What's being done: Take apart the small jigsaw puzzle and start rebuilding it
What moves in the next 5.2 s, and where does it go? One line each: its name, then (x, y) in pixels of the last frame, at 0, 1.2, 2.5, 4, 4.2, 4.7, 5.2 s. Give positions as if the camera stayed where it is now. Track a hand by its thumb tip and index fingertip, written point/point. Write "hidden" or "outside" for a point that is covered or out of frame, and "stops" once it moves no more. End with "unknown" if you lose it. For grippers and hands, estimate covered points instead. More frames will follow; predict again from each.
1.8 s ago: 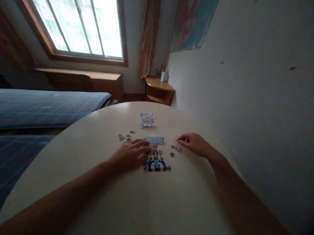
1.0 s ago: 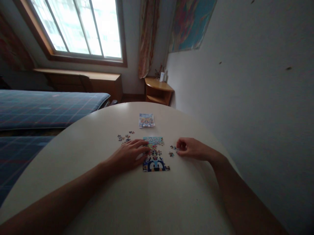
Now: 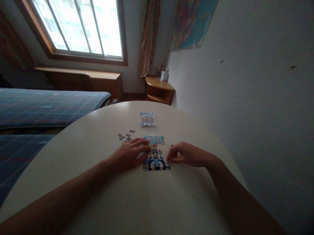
small jigsaw piece: (172, 146) hidden (173, 147) (159, 154) (159, 154) hidden hidden
left hand: (147, 154)/(152, 150) (146, 154)/(152, 150) (147, 154)/(152, 150) (147, 154)/(152, 150) (147, 154)/(152, 148) (134, 137)/(137, 130) (136, 137)/(138, 137)
right hand: (168, 163)/(167, 164) (166, 159)/(165, 160) (176, 148)/(176, 147) (161, 154)/(158, 156) (161, 157)/(160, 158) (161, 154)/(160, 154) (163, 151)/(162, 151)

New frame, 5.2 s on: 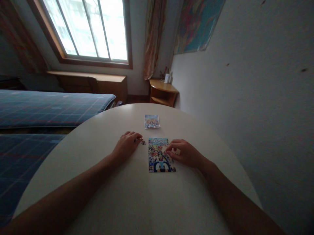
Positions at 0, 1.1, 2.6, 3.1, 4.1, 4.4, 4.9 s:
small jigsaw piece: (140, 138) (156, 147) (157, 156) hidden hidden hidden hidden
left hand: (140, 139)/(142, 139) (152, 147)/(151, 148) (155, 159)/(156, 157) (134, 134)/(135, 131) (134, 135)/(136, 131) (144, 143)/(145, 139) (145, 144)/(146, 143)
right hand: (168, 153)/(166, 154) (162, 151)/(159, 146) (165, 158)/(159, 158) (161, 160)/(156, 160) (157, 160)/(152, 158) (161, 155)/(156, 152) (164, 150)/(161, 149)

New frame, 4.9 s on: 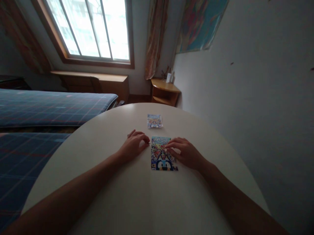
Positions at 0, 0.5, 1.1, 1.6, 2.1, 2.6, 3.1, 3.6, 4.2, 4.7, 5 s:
small jigsaw piece: (149, 144) (159, 150) (160, 152) hidden hidden hidden hidden hidden hidden hidden hidden
left hand: (147, 144)/(149, 142) (159, 154)/(156, 148) (159, 155)/(157, 155) (162, 165)/(167, 159) (160, 173)/(170, 167) stops
right hand: (167, 150)/(164, 149) (160, 155)/(157, 147) (162, 153)/(160, 149) (170, 149)/(166, 148) (174, 160)/(170, 157) (174, 163)/(172, 164) (173, 164)/(173, 165) (174, 166)/(174, 165) (181, 161)/(179, 155) stops

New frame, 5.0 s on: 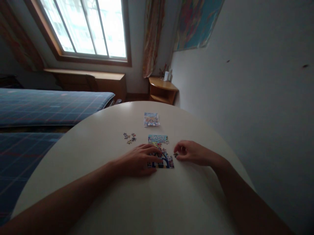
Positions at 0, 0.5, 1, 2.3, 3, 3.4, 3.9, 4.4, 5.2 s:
small jigsaw piece: (176, 155) (175, 154) (173, 152) (170, 152) (169, 153) (169, 153) (169, 153) (169, 153) hidden
small jigsaw piece: (126, 135) (126, 135) (126, 135) (126, 135) (126, 135) (126, 135) (126, 135) (134, 137) (149, 141)
left hand: (155, 171)/(165, 164) (155, 171)/(165, 164) (156, 171)/(165, 164) (156, 171)/(166, 164) (155, 171)/(165, 164) (156, 171)/(166, 163) (156, 169)/(165, 159) (130, 140)/(129, 135) (149, 143)/(147, 141)
right hand: (178, 158)/(175, 154) (176, 157)/(175, 154) (174, 155)/(173, 152) (169, 153)/(170, 153) (169, 151)/(171, 152) (171, 148)/(172, 149) (170, 146)/(169, 146) (173, 142)/(172, 142) (168, 144)/(166, 144)

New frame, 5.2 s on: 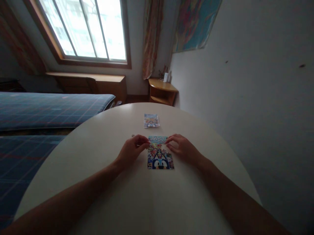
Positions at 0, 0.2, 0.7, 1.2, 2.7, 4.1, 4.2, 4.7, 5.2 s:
small jigsaw piece: (149, 142) (157, 145) (158, 146) (164, 143) stops
left hand: (149, 144)/(148, 142) (155, 147)/(152, 143) (155, 151)/(156, 150) (158, 168)/(164, 164) stops
right hand: (168, 145)/(166, 145) (160, 150)/(158, 146) (162, 146)/(160, 146) (165, 144)/(162, 143) (164, 144)/(161, 145) (163, 145)/(160, 146) (163, 145)/(160, 146) (163, 147)/(159, 144) (164, 144)/(160, 142)

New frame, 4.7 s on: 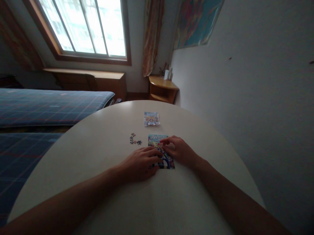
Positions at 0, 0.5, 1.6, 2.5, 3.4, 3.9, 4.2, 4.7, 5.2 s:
left hand: (157, 167)/(164, 163) (158, 167)/(164, 163) (157, 167)/(164, 163) (157, 167)/(164, 163) (157, 168)/(164, 163) (157, 167)/(165, 163) (157, 167)/(165, 163) (133, 137)/(134, 132) (136, 137)/(138, 133)
right hand: (163, 147)/(159, 143) (164, 144)/(160, 141) (168, 147)/(162, 145) (165, 141)/(166, 141) (164, 141)/(162, 140) (165, 143)/(163, 143) stops

